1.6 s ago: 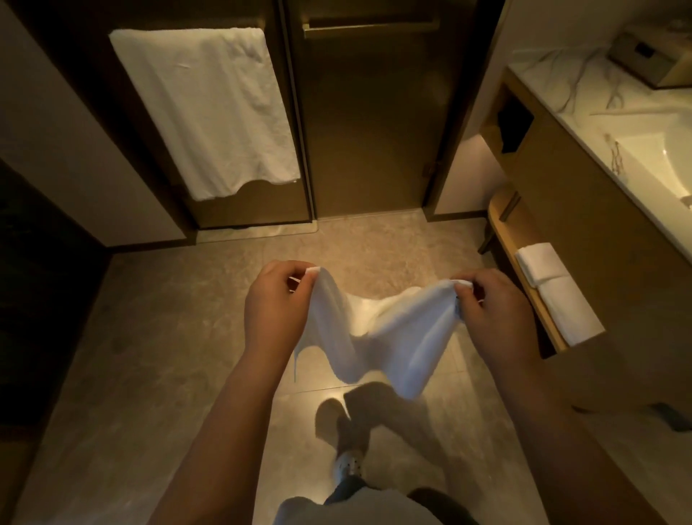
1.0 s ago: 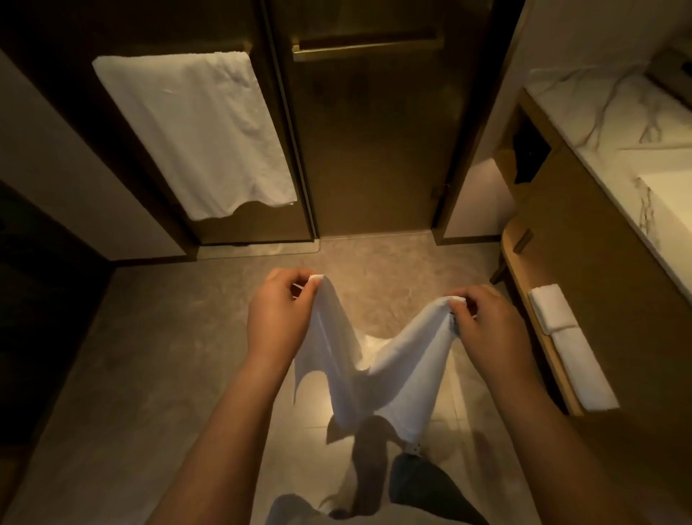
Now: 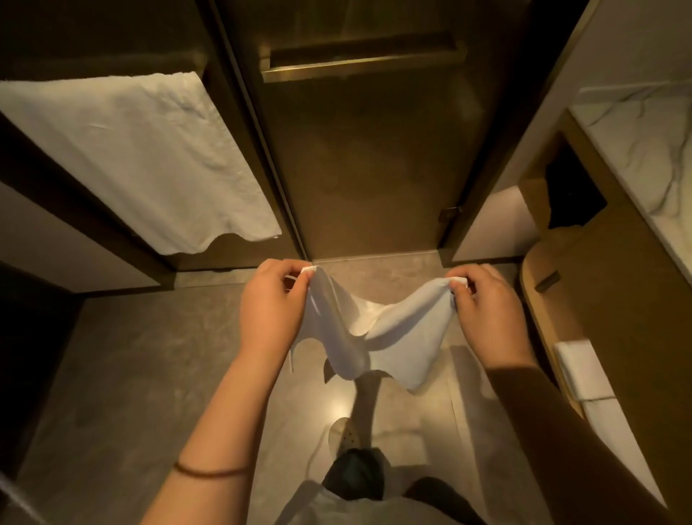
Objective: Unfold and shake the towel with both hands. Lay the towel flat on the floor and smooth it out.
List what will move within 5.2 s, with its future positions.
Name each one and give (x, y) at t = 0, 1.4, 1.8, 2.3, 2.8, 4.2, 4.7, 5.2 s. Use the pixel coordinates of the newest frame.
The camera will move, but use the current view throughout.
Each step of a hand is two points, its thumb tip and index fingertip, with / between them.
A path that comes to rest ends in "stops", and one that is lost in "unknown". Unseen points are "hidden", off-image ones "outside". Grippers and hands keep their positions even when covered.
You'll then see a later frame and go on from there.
white bath mat towel: (373, 331) (375, 266) (370, 298) (369, 302) (372, 303) (365, 310) (361, 322) (366, 323)
left hand: (309, 267)/(313, 267) (346, 240)/(348, 239) (347, 278)/(348, 278) (352, 308)/(352, 308) (363, 317)/(357, 321) (341, 320)/(345, 305) (340, 332)/(345, 321) (374, 323)/(378, 310)
right hand: (453, 276)/(446, 273) (401, 237)/(398, 236) (389, 280)/(388, 279) (386, 309)/(384, 309) (392, 306)/(391, 308) (381, 317)/(385, 318) (376, 335)/(379, 336) (389, 321)/(383, 314)

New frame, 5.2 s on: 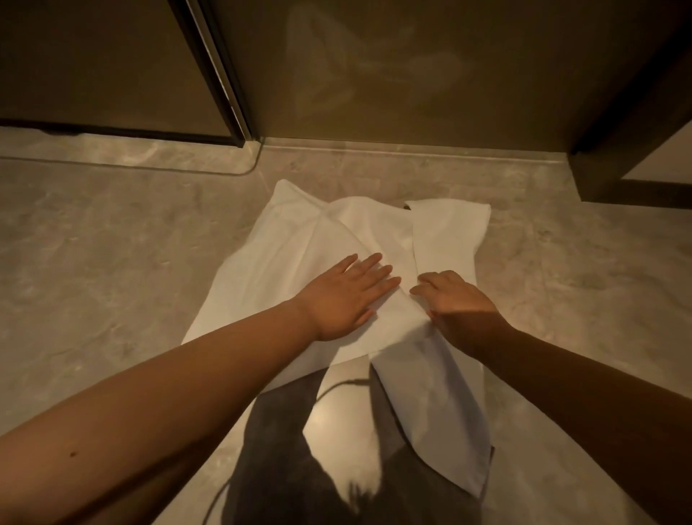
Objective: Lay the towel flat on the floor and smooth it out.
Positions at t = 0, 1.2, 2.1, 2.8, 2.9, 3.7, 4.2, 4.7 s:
white bath mat towel: (357, 303) (382, 287) (376, 290) (384, 307) (382, 310) (381, 339) (378, 361) (376, 380)
left hand: (378, 304)/(397, 270) (409, 339)/(422, 304) (410, 352)/(426, 316) (413, 370)/(430, 341) (413, 375)/(427, 347) (368, 340)/(383, 293) (383, 352)/(399, 301) (362, 328)/(371, 278)
right hand: (424, 307)/(410, 287) (519, 278)/(512, 266) (486, 256)/(474, 225) (560, 279)/(576, 270) (551, 284)/(569, 277) (442, 336)/(476, 271) (443, 346)/(470, 274) (440, 373)/(453, 291)

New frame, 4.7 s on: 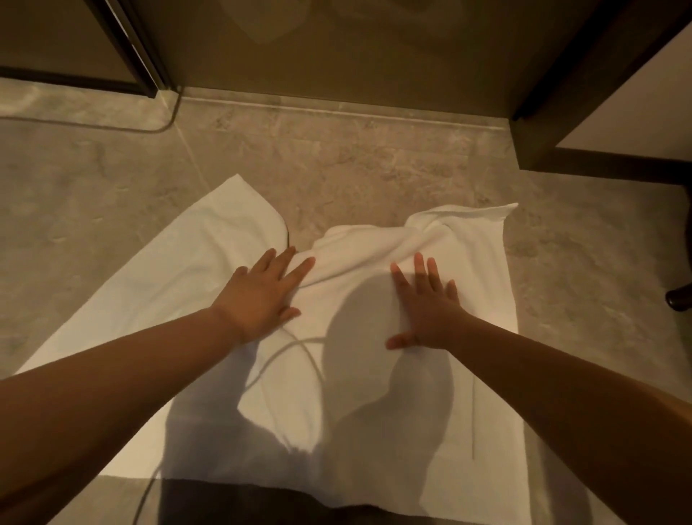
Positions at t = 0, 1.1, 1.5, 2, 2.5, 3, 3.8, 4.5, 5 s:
white bath mat towel: (316, 357) (311, 366) (309, 363) (297, 329) (297, 328) (312, 323) (323, 316) (335, 293) (337, 284)
left hand: (300, 305)/(309, 251) (276, 260)/(289, 248) (272, 245)/(271, 238) (214, 188)/(210, 186) (300, 263)/(299, 224) (310, 276)/(301, 231) (354, 334)/(359, 273) (368, 308)/(376, 249) (369, 297)/(379, 238)
right hand: (382, 345)/(395, 262) (380, 246)/(383, 241) (385, 233)/(386, 233) (391, 186)/(384, 180) (369, 258)/(400, 220) (393, 267)/(415, 226) (423, 319)/(460, 275) (437, 297)/(474, 254) (439, 285)/(474, 243)

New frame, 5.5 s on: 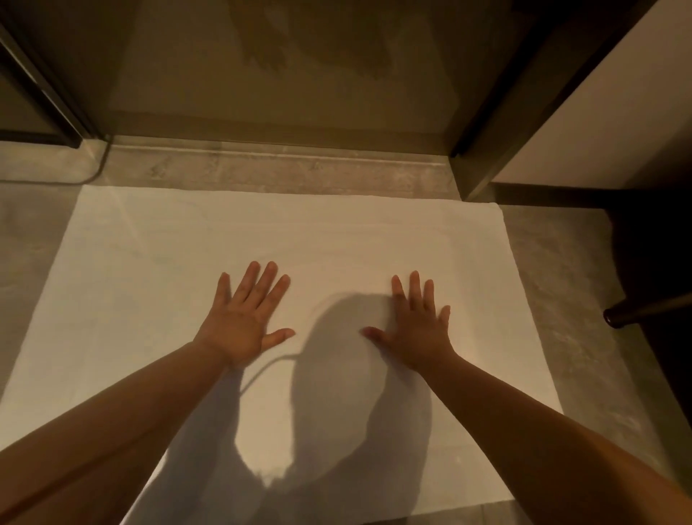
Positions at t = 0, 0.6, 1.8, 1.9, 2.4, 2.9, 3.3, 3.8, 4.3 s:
white bath mat towel: (287, 333) (291, 341) (284, 342) (282, 341) (280, 353) (278, 356) (280, 351) stops
left hand: (291, 325)/(281, 273) (190, 326)/(163, 273) (230, 366)/(224, 307) (227, 369)/(223, 308) (228, 381)/(215, 317) (225, 387)/(212, 320) (224, 379)/(211, 312) (231, 407)/(227, 352) (235, 401)/(238, 351)
right hand: (362, 326)/(397, 276) (284, 330)/(319, 271) (331, 340)/(373, 286) (337, 347)/(376, 292) (339, 362)/(371, 300) (337, 370)/(367, 304) (336, 363)/(365, 299) (323, 388)/(343, 322) (331, 380)/(351, 321)

